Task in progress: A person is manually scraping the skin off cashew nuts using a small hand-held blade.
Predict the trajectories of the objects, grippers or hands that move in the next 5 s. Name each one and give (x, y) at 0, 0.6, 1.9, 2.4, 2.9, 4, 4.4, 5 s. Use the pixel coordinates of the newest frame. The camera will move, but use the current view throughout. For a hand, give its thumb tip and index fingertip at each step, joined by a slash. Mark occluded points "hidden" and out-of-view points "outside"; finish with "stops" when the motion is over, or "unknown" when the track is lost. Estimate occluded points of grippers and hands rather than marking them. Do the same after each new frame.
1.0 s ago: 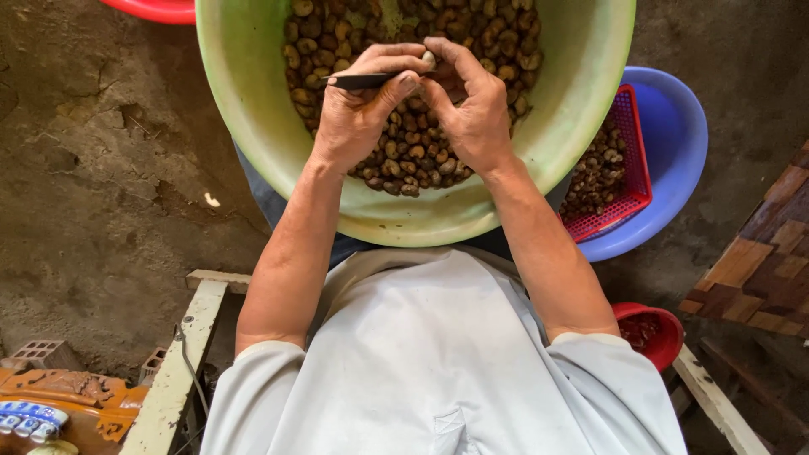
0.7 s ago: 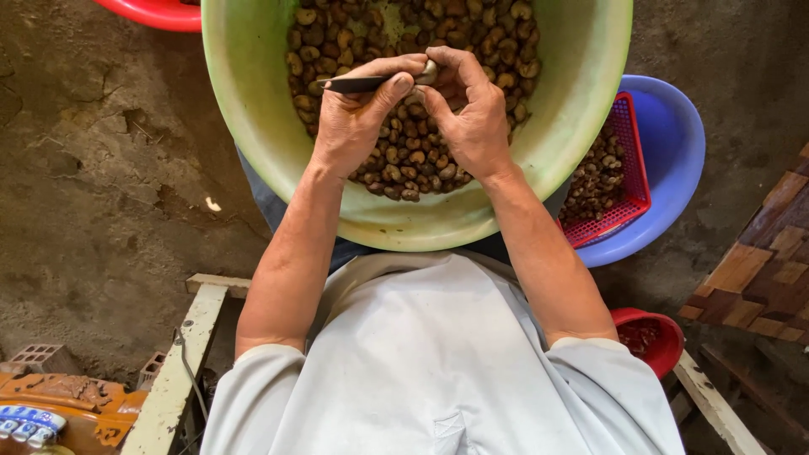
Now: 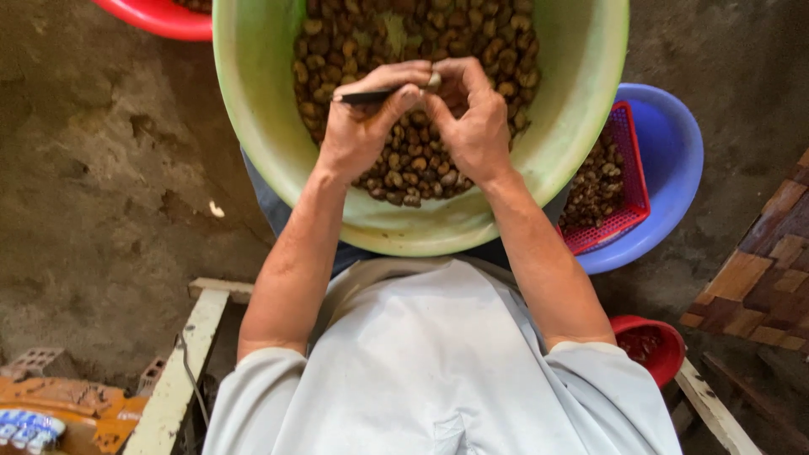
small black-handled blade: (374, 96) (367, 91) (362, 90) (363, 91) (361, 87) (370, 87) (356, 81) (357, 79)
pale cashew nut: (434, 81) (429, 86) (426, 81) (431, 81) (428, 87) (650, 145) hidden hidden
left hand: (412, 97)/(427, 79) (410, 85)/(424, 74) (407, 86)/(420, 71) (410, 88)/(425, 74) (405, 81)/(420, 70) (412, 81)/(420, 72) (396, 73)/(401, 58) (391, 71)/(395, 56)
right hand: (419, 94)/(432, 75) (417, 100)/(431, 98) (419, 101)/(429, 71) (419, 100)/(431, 74) (418, 105)/(429, 78) (642, 145)/(657, 140) (555, 109)/(557, 88) (386, 138)/(389, 118)

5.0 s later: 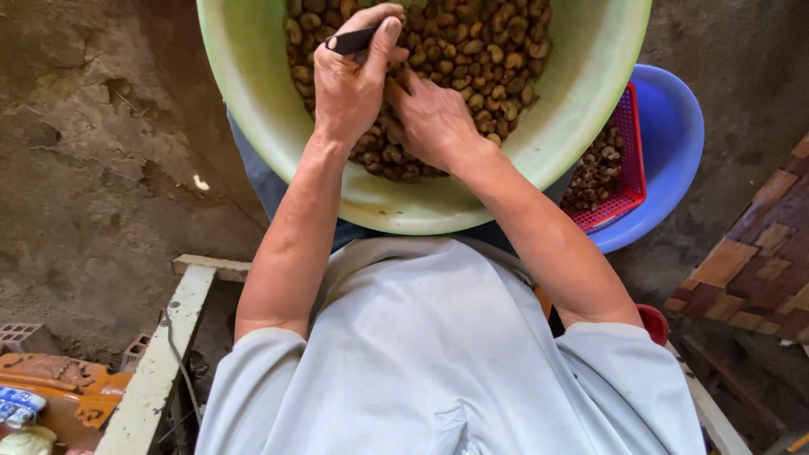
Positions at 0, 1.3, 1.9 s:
left hand: (394, 31)/(399, 15) (397, 28)/(410, 11) (410, 44)/(423, 31)
right hand: (384, 110)/(388, 88) (416, 45)/(421, 14) (415, 52)/(426, 20)

